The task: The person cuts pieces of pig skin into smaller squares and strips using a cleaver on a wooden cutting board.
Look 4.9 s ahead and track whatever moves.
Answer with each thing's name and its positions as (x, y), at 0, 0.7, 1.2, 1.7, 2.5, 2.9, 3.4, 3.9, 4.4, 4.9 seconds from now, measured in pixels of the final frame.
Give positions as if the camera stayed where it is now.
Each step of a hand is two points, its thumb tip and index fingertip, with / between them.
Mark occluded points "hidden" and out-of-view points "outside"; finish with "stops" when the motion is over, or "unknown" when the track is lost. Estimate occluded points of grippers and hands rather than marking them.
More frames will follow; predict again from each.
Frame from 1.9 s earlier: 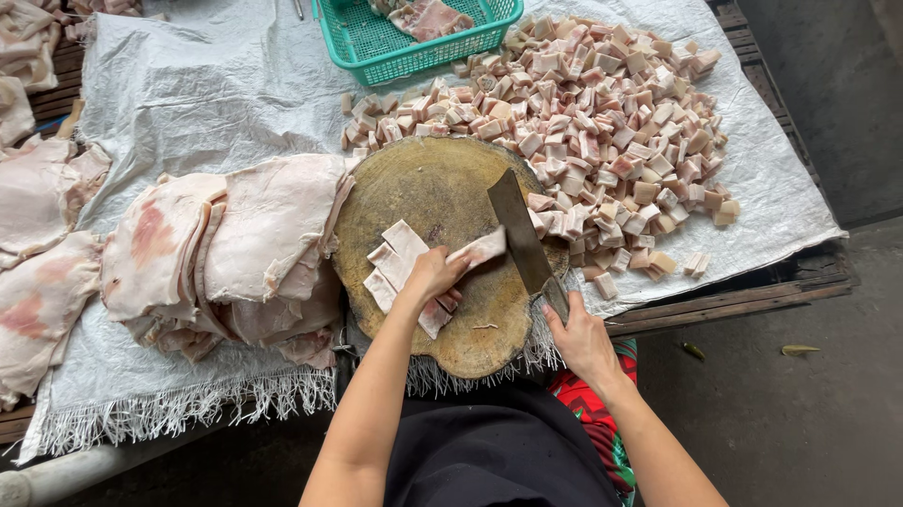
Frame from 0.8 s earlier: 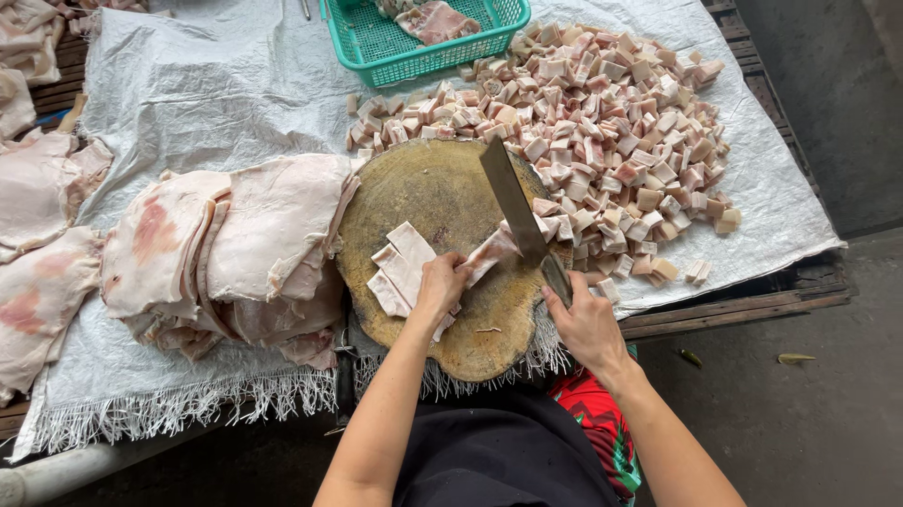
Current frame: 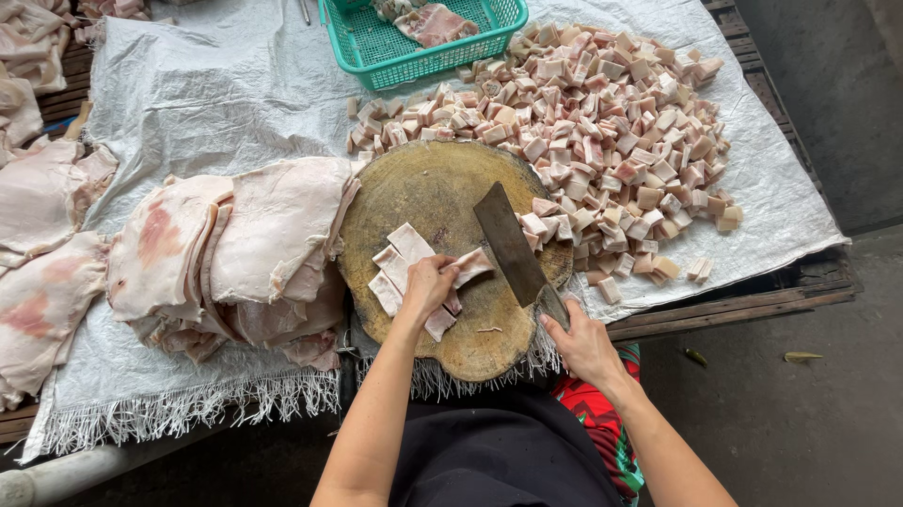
steel cleaver: (514, 253) (487, 256) (497, 198) (506, 244) (583, 225) (604, 184) (554, 232) (558, 240) (548, 238) (519, 238)
pale pig skin strip: (468, 266) (462, 272) (491, 265) (481, 269) hidden hidden hidden hidden hidden hidden
wide pig skin strip with pink tip: (415, 248) (415, 248) (415, 248) (415, 248) (415, 248) (415, 248) (431, 264) (471, 238) (489, 259) (491, 262)
left hand: (455, 266)/(453, 260) (458, 265)/(450, 265) (476, 263)/(470, 262) (475, 262)/(467, 263) (540, 255)/(498, 202) (555, 167)/(527, 112) (406, 236)/(389, 225) (459, 231)/(446, 222) (458, 268)/(449, 261) (456, 270)/(449, 263)
right hand: (544, 316)/(559, 308) (521, 322)/(539, 317) (529, 296)/(543, 282) (531, 314)/(543, 308) (583, 297)/(601, 292) (593, 254)/(598, 264) (572, 307)/(586, 297) (571, 318)/(585, 309) (567, 302)/(580, 296) (544, 299)/(561, 286)

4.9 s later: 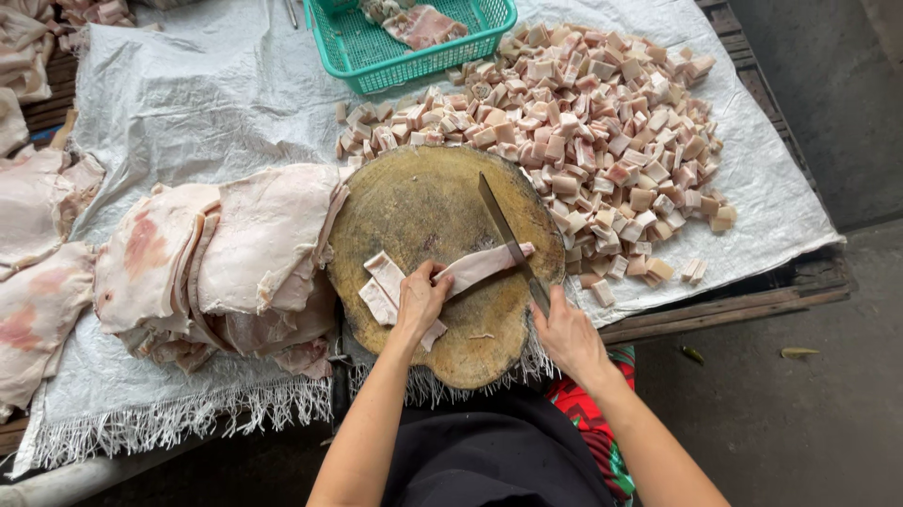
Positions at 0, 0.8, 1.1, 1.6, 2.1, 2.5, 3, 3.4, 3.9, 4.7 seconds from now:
steel cleaver: (509, 239) (496, 235) (502, 203) (486, 245) (469, 209) (482, 247) (464, 251) (503, 218) (553, 205) (560, 207)
wide pig skin strip with pink tip: (480, 265) (468, 264) (467, 269) (460, 274) (468, 270) (462, 272) (469, 268) (458, 272) hidden hidden
left hand: (448, 272)/(441, 265) (447, 274)/(441, 267) (452, 271)/(448, 266) (450, 273)/(444, 268) (457, 271)/(451, 270) (454, 269)/(452, 263) (457, 267)/(449, 262) (466, 273)/(442, 249) (506, 242)/(448, 187) (431, 177)/(431, 160)
right hand: (535, 300)/(553, 286) (525, 305)/(545, 296) (531, 292)/(545, 279) (520, 310)/(539, 305) (504, 303)/(520, 293) (514, 312)/(527, 304) (499, 315)/(520, 307) (529, 283)/(529, 293) (556, 272)/(563, 286) (567, 281)/(574, 284)

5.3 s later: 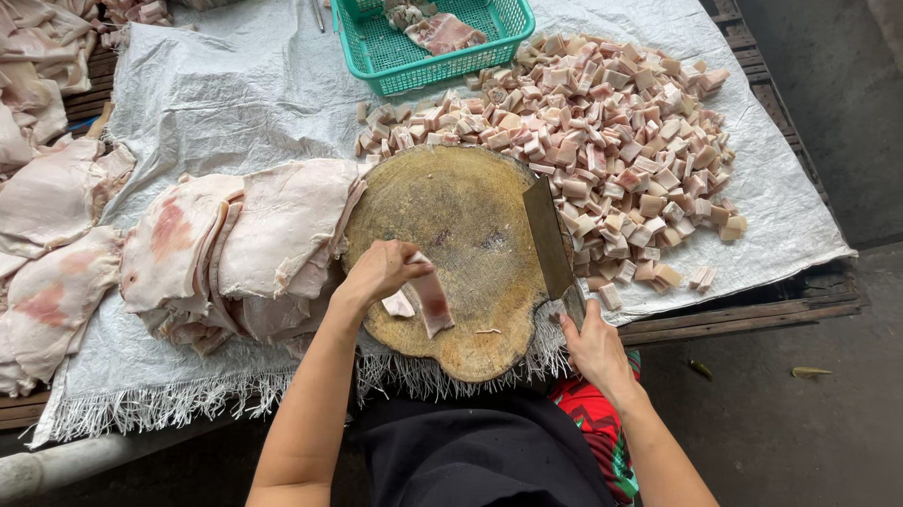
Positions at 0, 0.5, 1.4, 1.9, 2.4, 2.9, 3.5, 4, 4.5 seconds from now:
steel cleaver: (552, 246) (551, 246) (504, 244) (506, 228) (486, 217) (498, 206) (497, 241) (477, 245) (495, 200)
long pig skin strip with red spot: (427, 293) (486, 273) (457, 280) (456, 280) (461, 271) (459, 268) (452, 271) (467, 262) (467, 261)
left hand: (427, 267)/(421, 268) (451, 282)/(443, 281) (429, 289)/(426, 287) (432, 285)/(428, 282) (438, 279)/(436, 275) (446, 274)/(442, 271) (445, 274)/(441, 270) (458, 267)/(454, 264) (462, 265)/(459, 260)
right hand: (564, 315)/(585, 309) (565, 316)/(582, 313) (530, 306)/(548, 295) (526, 288)/(536, 291) (508, 297)/(527, 290) (524, 285)/(537, 279) (523, 304)/(536, 304) (506, 305)/(526, 299) (524, 289)/(538, 279)

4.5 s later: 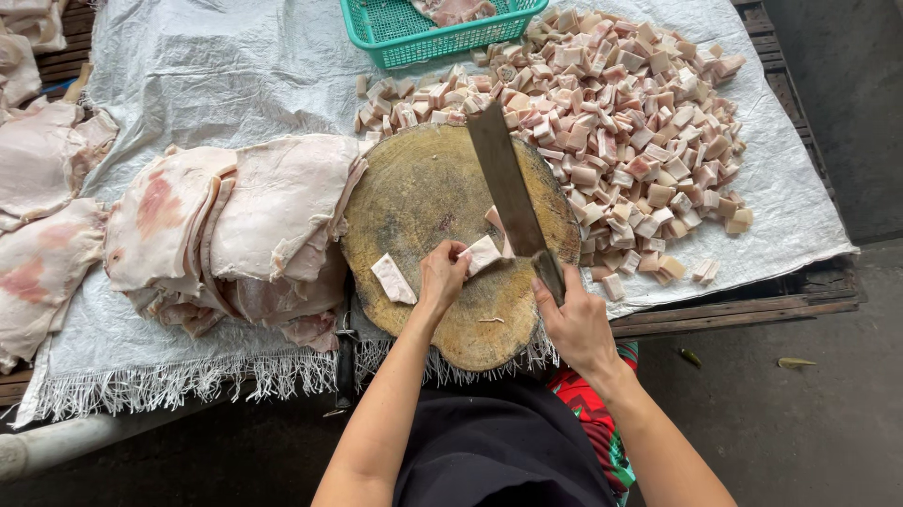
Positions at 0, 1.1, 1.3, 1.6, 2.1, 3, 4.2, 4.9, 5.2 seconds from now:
steel cleaver: (509, 190) (473, 254) (489, 238) (522, 220) (482, 241) (502, 225) (484, 205) (489, 191) (478, 243)
short pig skin strip: (394, 279) (394, 279) (394, 279) (394, 279) (394, 279) (393, 284) (481, 258) stops
left hand: (467, 255)/(464, 250) (463, 252)/(460, 248) (468, 258)/(464, 255) (469, 258)/(464, 257) (466, 260)/(460, 257) (386, 266)/(373, 253) (462, 262)/(459, 258) stops
right hand: (537, 285)/(550, 274) (507, 311)/(527, 302) (525, 300)/(533, 299) (542, 295)/(553, 294) (514, 299)/(530, 295) (532, 303)/(542, 300) (519, 301)/(534, 286) (521, 299)/(535, 286) (511, 308)/(529, 301)

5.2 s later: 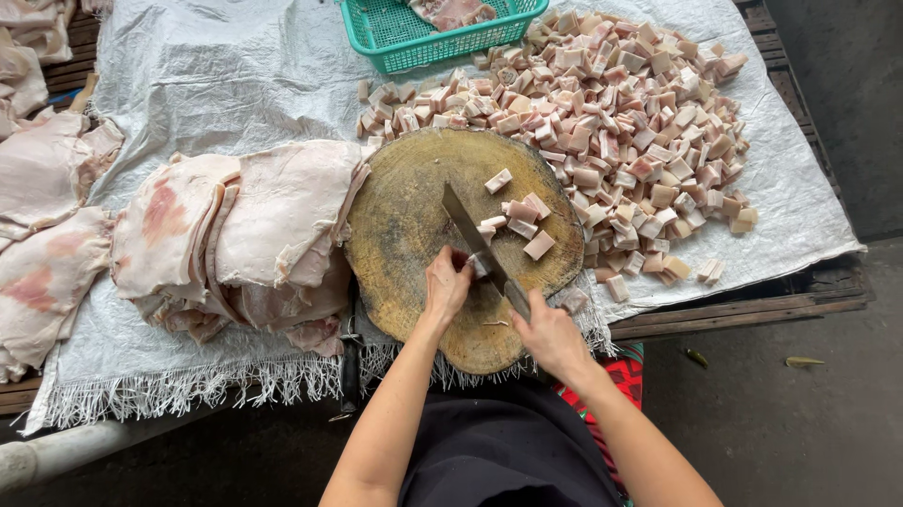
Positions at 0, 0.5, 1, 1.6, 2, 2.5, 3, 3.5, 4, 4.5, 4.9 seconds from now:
steel cleaver: (480, 245) (582, 211) (610, 190) (623, 179) (583, 203) (523, 232) (533, 228) (539, 232) (533, 233) (538, 230) (572, 218)
square pig skin sheet: (284, 211) (284, 211) (284, 211) (284, 211) (284, 211) (289, 222) (292, 183) (352, 176) (449, 208) (439, 191) (453, 209)
handful of pig skin squares: (519, 221) (522, 226) (585, 140) (557, 148) hidden hidden hidden hidden hidden hidden hidden
left hand: (467, 264)/(462, 259) (510, 273)/(467, 218) (568, 179)/(556, 120) (533, 174)/(526, 154) (497, 163)/(498, 144) (315, 275)/(254, 232) (237, 189)/(245, 188) (353, 75)/(348, 77) (457, 238)/(424, 192) (432, 221)/(441, 203) (449, 166)/(460, 153)
right hand: (514, 311)/(531, 303) (579, 290)/(583, 293) (596, 260)/(599, 270) (614, 258)/(633, 250) (590, 282)/(602, 274) (544, 304)/(559, 292) (546, 300)/(565, 290) (550, 302)/(567, 290) (548, 303)/(564, 294) (551, 301)/(561, 300) (580, 295)/(595, 282)

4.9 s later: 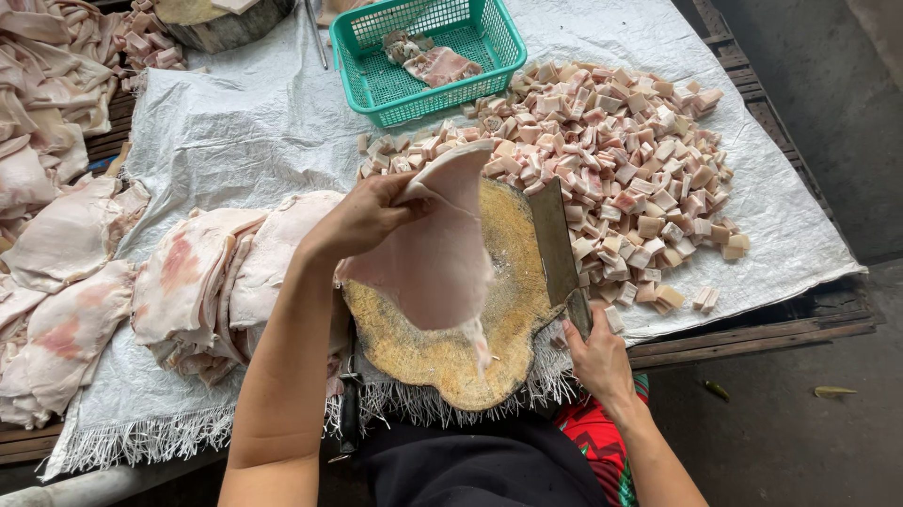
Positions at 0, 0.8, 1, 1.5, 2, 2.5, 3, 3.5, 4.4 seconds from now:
steel cleaver: (556, 249) (562, 255) (559, 255) (530, 245) (517, 246) (491, 247) (471, 248) (451, 204) (500, 233)
square pig skin sheet: (430, 246) (454, 281) (455, 279) (460, 261) (448, 287) (440, 285) (448, 291) (437, 295) (440, 298)
left hand: (426, 208)/(438, 196) (395, 302)/(400, 281) (399, 294)/(396, 270) (393, 256)/(414, 223) (388, 285)/(393, 248) (396, 279)/(393, 248) (406, 277)/(398, 249) (448, 250)/(459, 243) (434, 290)/(444, 277)
right hand: (566, 324)/(583, 311) (568, 330)/(586, 327) (566, 329)/(586, 327) (553, 306)/(568, 299) (538, 320)/(554, 305) (515, 311)/(530, 303) (494, 298)/(512, 287) (481, 263)/(494, 257) (530, 345)/(547, 318)

